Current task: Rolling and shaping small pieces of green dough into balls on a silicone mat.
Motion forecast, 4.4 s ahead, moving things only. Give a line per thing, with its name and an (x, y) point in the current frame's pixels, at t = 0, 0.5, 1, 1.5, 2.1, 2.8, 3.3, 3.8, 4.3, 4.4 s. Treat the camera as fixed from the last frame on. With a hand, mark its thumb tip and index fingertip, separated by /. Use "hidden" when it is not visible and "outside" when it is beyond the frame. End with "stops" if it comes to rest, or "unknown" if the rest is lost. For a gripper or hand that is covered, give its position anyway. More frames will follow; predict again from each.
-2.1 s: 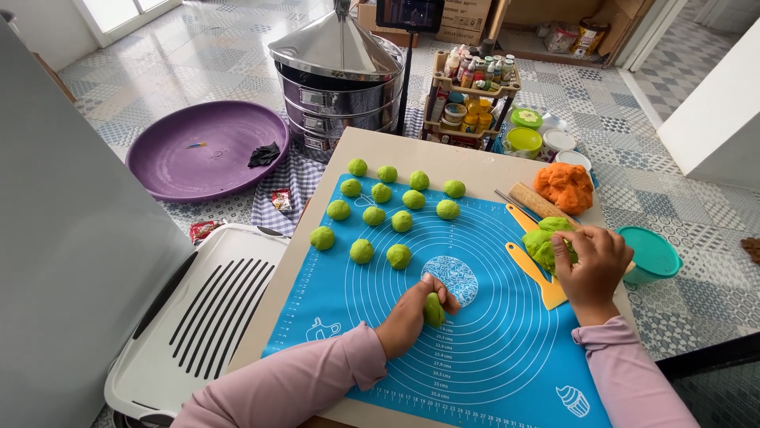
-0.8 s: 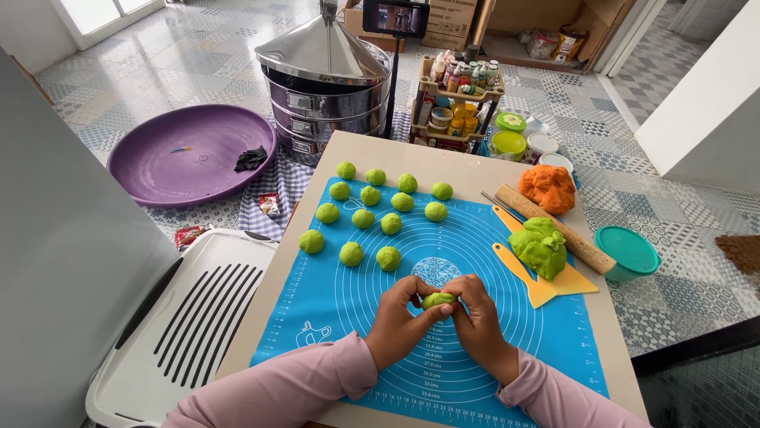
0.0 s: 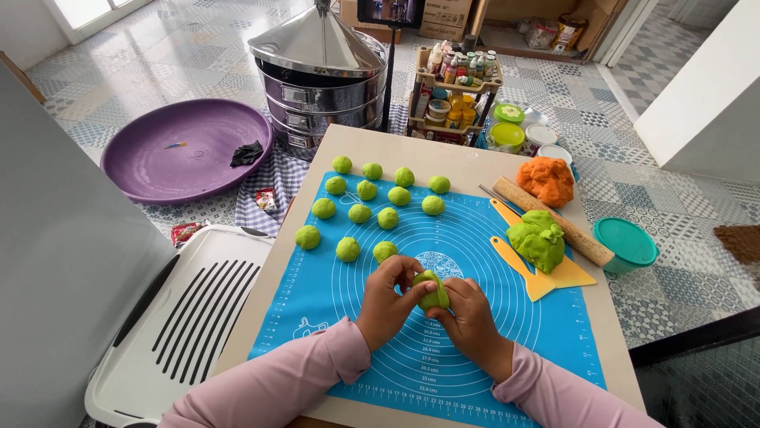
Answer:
small green dough ball: (431, 291) (421, 295) (418, 312) (432, 320) (434, 294) (445, 291) (431, 286) (432, 295) (431, 288) (429, 281)
left hand: (435, 283)/(423, 275) (439, 294)/(436, 289) (443, 304)/(427, 329) (453, 342)/(446, 281) (440, 303)/(448, 277) (449, 316)/(456, 273) (429, 289)/(439, 259) (445, 314)/(449, 267) (439, 297)/(444, 263) (435, 289)/(443, 258)
right hand: (429, 311)/(429, 296) (417, 309)/(424, 302) (412, 320)/(426, 313) (415, 318)/(418, 283) (431, 304)/(423, 300) (440, 300)/(432, 281) (439, 299)/(421, 282) (434, 305)/(424, 279) (453, 296)/(428, 289) (445, 289)/(428, 286)

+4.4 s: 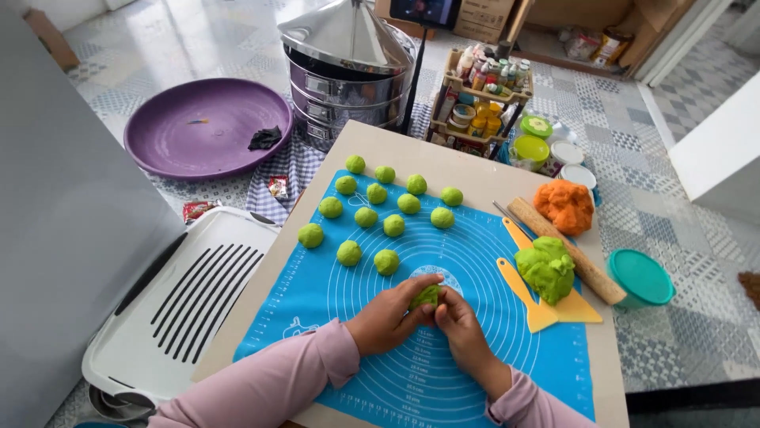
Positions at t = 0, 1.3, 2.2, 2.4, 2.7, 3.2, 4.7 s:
small green dough ball: (426, 297) (418, 298) (408, 305) (397, 301) (397, 321) (439, 328) (419, 296)
left hand: (431, 308)/(443, 277) (416, 290)/(433, 290) (409, 293)/(431, 295) (397, 286)/(415, 299) (407, 272)/(408, 322) (395, 288)/(436, 289) (421, 292)/(423, 294)
right hand: (441, 308)/(425, 301) (417, 317)/(411, 309) (426, 309)/(421, 298) (427, 309)/(437, 279) (428, 306)/(429, 285) (434, 341)/(428, 322) (416, 316)/(425, 282)

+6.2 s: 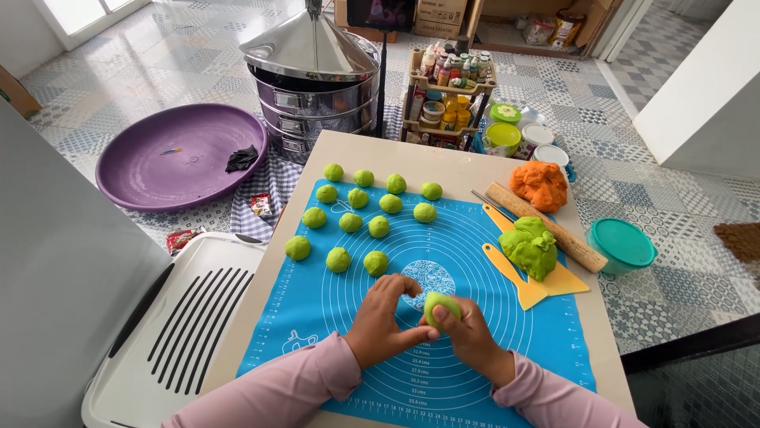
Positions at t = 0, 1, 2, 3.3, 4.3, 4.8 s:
small green dough ball: (441, 309) (415, 307) (417, 306) (418, 313) (413, 298) (411, 312)
left hand: (437, 334)/(421, 300) (414, 302)/(426, 284) (418, 303)/(424, 282) (424, 305)/(437, 290) (412, 289)/(423, 266) (409, 294)/(429, 294)
right hand: (436, 307)/(425, 325) (413, 328)/(410, 282) (411, 325)/(411, 277) (417, 327)/(416, 290) (418, 308)/(415, 278) (419, 325)/(410, 299)

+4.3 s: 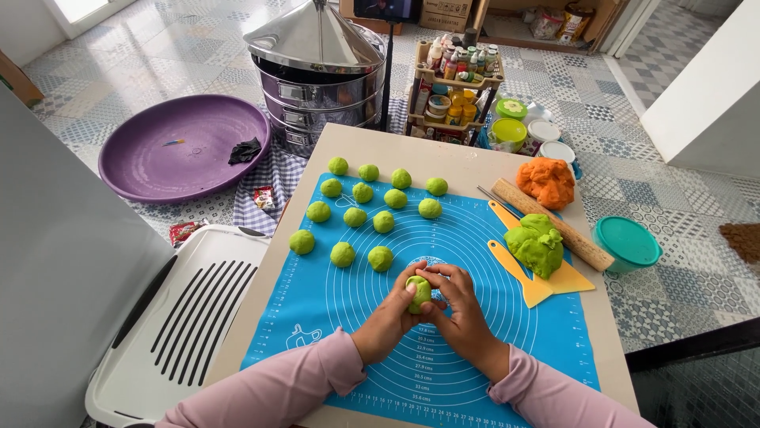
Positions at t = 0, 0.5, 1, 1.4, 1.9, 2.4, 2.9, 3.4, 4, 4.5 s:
small green dough ball: (417, 294) (415, 308) (414, 300) (411, 295) (399, 289) (399, 291) (398, 294) (400, 299) (391, 303) (406, 297)
left hand: (417, 285)/(428, 262) (414, 290)/(433, 290) (416, 285)/(432, 284) (409, 279)/(421, 261) (397, 278)/(416, 274) (407, 275)/(420, 277) (419, 282)/(417, 299) (401, 279)/(421, 272) (390, 257)/(401, 297) (401, 269)/(416, 280)
right hand: (423, 304)/(419, 274) (424, 321)/(414, 295) (420, 309)/(412, 287) (418, 306)/(420, 267) (427, 298)/(424, 268) (427, 296)/(420, 271) (423, 297)/(416, 277) (424, 298)/(419, 273) (424, 298)/(419, 274) (417, 313)/(415, 282)

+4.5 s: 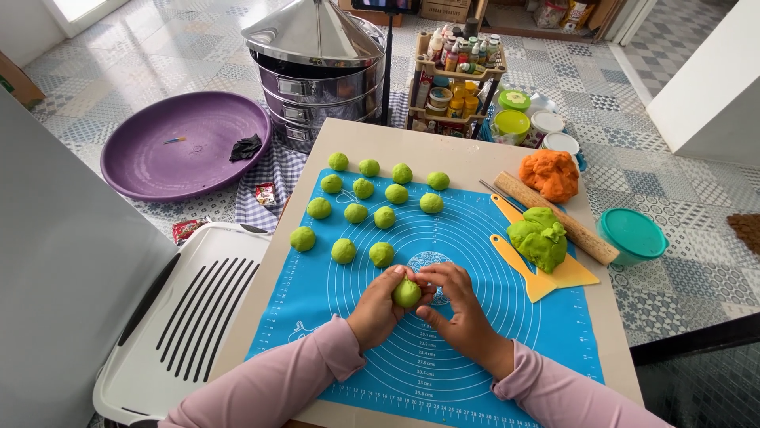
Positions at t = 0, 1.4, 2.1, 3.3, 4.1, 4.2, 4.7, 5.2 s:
large green dough lump: (538, 238) (538, 238) (538, 238) (544, 256) (436, 379) (439, 378) (437, 349) (443, 362)
small green dough ball: (407, 294) (442, 234) (420, 224) stops
left hand: (402, 266)/(417, 276) (390, 273)/(383, 234) (383, 263)/(388, 241) (422, 292)/(426, 268) (451, 367)/(458, 355) (450, 362)/(462, 355) (437, 332)/(453, 334) (449, 328)/(468, 332)
right hand: (418, 309)/(416, 278) (430, 252)/(440, 219) (467, 220)/(467, 204) (561, 227)/(566, 233) (449, 342)/(462, 346) (463, 323)/(471, 329) (505, 269)/(479, 297) (448, 304)/(451, 318)

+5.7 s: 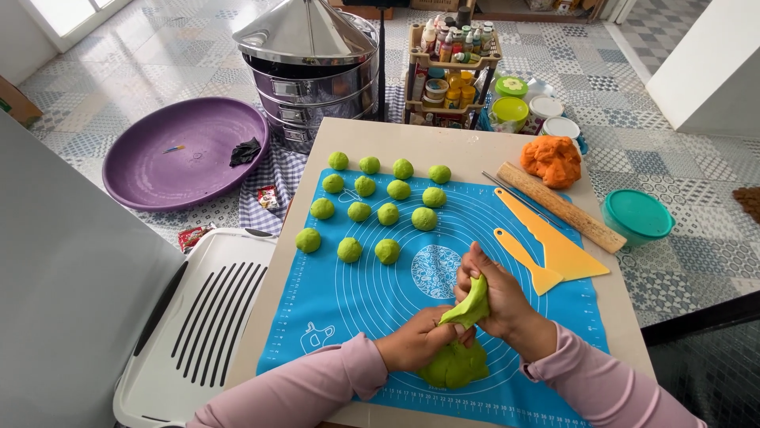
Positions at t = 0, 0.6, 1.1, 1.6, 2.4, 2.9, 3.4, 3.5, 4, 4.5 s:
large green dough lump: (455, 354) (447, 354) (457, 360) (454, 351) (433, 349) (466, 348) (519, 213) (511, 228) (516, 221) (518, 221)
small green dough piece: hidden hidden (486, 263) (497, 284) (392, 266) (385, 279) (407, 290) (411, 294) (398, 292) (414, 288)
left hand: (463, 325)/(469, 340) (451, 312)/(466, 312) (457, 343)/(467, 340) (460, 332)/(472, 297) (403, 267)/(406, 251) (415, 267)/(400, 290) (433, 290)/(442, 275) (441, 295)/(442, 289) (391, 258)/(411, 292) (422, 271)/(434, 267)
right hand: (476, 245)/(477, 276) (436, 330)/(446, 303) (465, 256)/(474, 266) (517, 257)/(474, 274) (413, 363)/(408, 279) (443, 332)/(457, 324) (521, 219)/(530, 203) (510, 232)/(521, 211) (530, 211)/(528, 198) (534, 207)/(544, 201)

